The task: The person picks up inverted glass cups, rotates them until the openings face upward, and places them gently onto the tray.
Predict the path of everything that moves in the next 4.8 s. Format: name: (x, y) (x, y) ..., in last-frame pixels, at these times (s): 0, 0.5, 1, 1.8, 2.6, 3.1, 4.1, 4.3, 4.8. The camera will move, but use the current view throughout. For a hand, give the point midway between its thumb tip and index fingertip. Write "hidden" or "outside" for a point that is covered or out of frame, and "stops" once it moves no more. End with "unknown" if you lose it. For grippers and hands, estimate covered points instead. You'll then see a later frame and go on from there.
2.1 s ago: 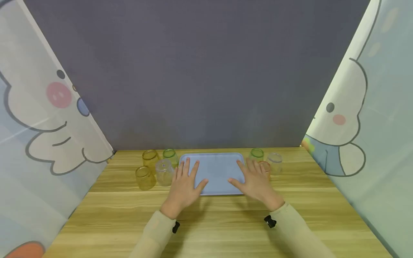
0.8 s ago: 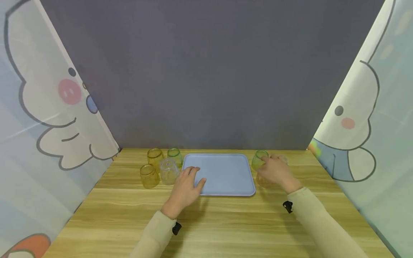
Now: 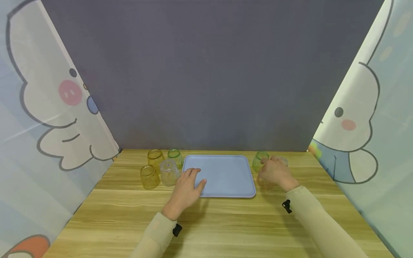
pink glass cup: (265, 180) (264, 178) (264, 177) (262, 173) (260, 171) (255, 170) (246, 170) (244, 172) (238, 174)
left hand: (202, 178) (203, 176) (203, 176) (209, 176) (215, 170) (217, 170) (220, 169) (220, 170) (222, 171)
right hand: (263, 171) (263, 170) (266, 170) (267, 169) (265, 167) (264, 168) (257, 170) (254, 172) (247, 173)

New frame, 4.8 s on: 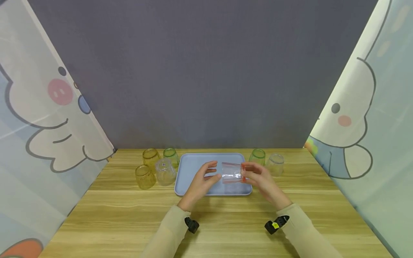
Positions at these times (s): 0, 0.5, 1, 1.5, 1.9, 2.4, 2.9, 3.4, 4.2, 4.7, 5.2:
pink glass cup: (234, 173) (228, 173) (222, 175) (221, 176) (220, 176) (220, 178) (218, 177) (214, 176) (209, 171) (205, 165) (202, 162)
left hand: (218, 170) (219, 172) (214, 173) (212, 173) (211, 173) (211, 173) (210, 173) (205, 172) (200, 168) (197, 163) (196, 160)
right hand: (243, 171) (237, 172) (231, 173) (229, 173) (228, 174) (229, 175) (227, 174) (230, 172) (242, 166) (248, 161) (253, 160)

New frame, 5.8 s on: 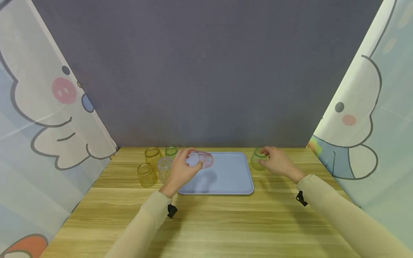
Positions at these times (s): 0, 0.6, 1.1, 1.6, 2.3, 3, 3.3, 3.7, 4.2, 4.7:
pink glass cup: (201, 160) (200, 159) (198, 158) (196, 156) (195, 154) stops
right hand: (261, 158) (266, 157) (270, 156) (274, 156) (276, 156) stops

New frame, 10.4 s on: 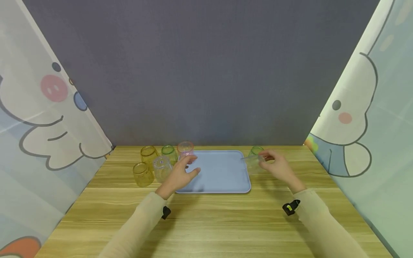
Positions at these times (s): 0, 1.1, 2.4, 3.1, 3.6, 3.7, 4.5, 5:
clear glass cup: (253, 165) (240, 164) (234, 163) (229, 167) (224, 169) (224, 169) (220, 168) (219, 168)
left hand: (197, 165) (200, 164) (200, 161) (202, 163) (206, 165) (208, 166) stops
right hand: (261, 160) (251, 162) (244, 161) (239, 164) (235, 166) (234, 166) (230, 166) (228, 166)

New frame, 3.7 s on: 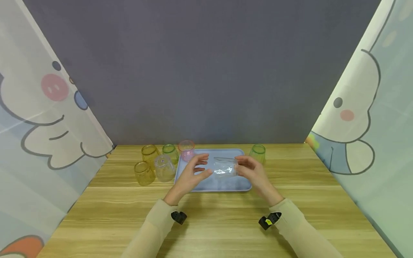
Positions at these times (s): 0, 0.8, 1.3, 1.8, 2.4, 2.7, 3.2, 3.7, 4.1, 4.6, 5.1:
clear glass cup: (225, 168) (221, 166) (220, 167) (220, 168) (218, 166) (219, 165) (218, 163) (215, 162) (212, 161) (208, 161) (205, 161)
left hand: (209, 164) (212, 163) (212, 164) (211, 165) (209, 163) (209, 162) (208, 160) (206, 159) stops
right hand: (236, 165) (232, 165) (230, 165) (230, 165) (228, 166) (228, 165) (229, 162) (234, 160) (236, 159) (239, 158) (242, 159)

